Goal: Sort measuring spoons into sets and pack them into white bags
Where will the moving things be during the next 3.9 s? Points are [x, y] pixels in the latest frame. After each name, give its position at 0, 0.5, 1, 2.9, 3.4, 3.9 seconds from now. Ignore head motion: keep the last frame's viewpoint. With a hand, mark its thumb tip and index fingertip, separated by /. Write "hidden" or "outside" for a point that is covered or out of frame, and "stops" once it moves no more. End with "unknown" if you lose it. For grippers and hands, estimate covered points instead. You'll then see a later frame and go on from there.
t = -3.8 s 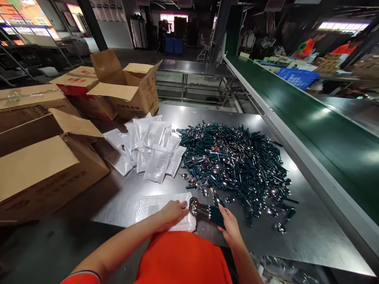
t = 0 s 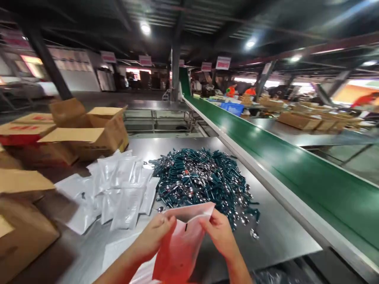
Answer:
white padded bag: [181, 245] [180, 235] [184, 246] [176, 215] [181, 220] [130, 204]
right hand: [199, 217]/[194, 210] [195, 214]/[188, 211] [203, 221]/[196, 231] unknown

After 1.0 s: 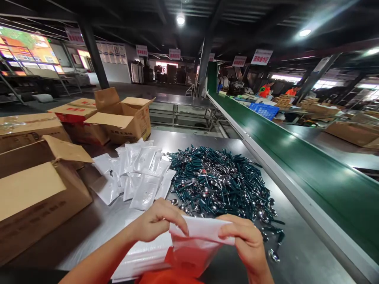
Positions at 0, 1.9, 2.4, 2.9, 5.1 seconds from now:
white padded bag: [197, 247] [191, 213] [195, 220] [148, 191] [124, 196]
left hand: [178, 222]/[191, 237] [189, 211]/[184, 208] [184, 226]/[186, 208] [142, 172]/[138, 171] [151, 254]/[155, 247]

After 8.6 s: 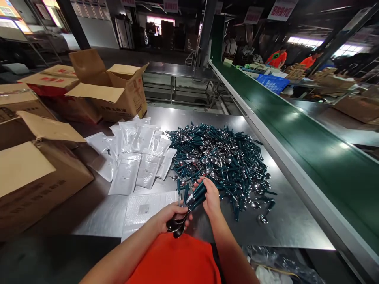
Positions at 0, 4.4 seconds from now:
teal-handled measuring spoon set: [187, 208] [182, 201]
left hand: [189, 208]/[188, 208] [177, 195]/[180, 205]
right hand: [203, 179]/[202, 178] [196, 199]/[197, 192]

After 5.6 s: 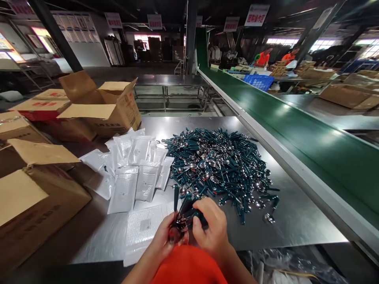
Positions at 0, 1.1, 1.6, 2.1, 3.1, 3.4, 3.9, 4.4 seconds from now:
teal-handled measuring spoon set: [184, 215] [188, 213] [190, 213] [187, 213] [201, 217] [202, 221] [201, 206] [197, 208]
white padded bag: [145, 230] [145, 230] [145, 230] [145, 230] [145, 230] [149, 226] [153, 227] [146, 228]
right hand: [196, 214]/[192, 211] [201, 205]/[198, 194] [197, 205]/[195, 198] [199, 202]/[197, 199] [209, 207]/[212, 210] [212, 211]/[214, 216] [211, 199]/[213, 203] [204, 214]/[202, 212]

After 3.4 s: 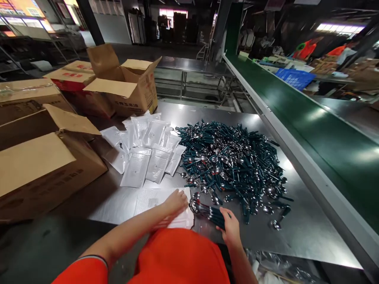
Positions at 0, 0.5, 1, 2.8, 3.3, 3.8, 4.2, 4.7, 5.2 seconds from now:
teal-handled measuring spoon set: [208, 212] [210, 199] [212, 201] hidden hidden hidden hidden hidden hidden
white padded bag: [161, 206] [170, 208] [175, 211] hidden hidden hidden hidden [204, 204] [250, 240]
left hand: [184, 208]/[186, 208] [181, 202]/[182, 202] [193, 200]/[193, 200] unknown
right hand: [221, 206]/[222, 211] [223, 194]/[224, 198] [218, 207]/[219, 206] unknown

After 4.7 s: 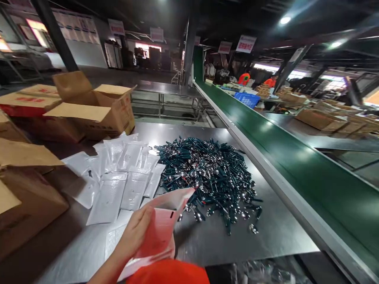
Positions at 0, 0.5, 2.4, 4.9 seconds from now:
white padded bag: [161, 223] [180, 235] [144, 202] [126, 177]
left hand: [156, 206]/[164, 205] [169, 205]/[178, 214] [136, 173]/[137, 184] [165, 206]/[164, 218]

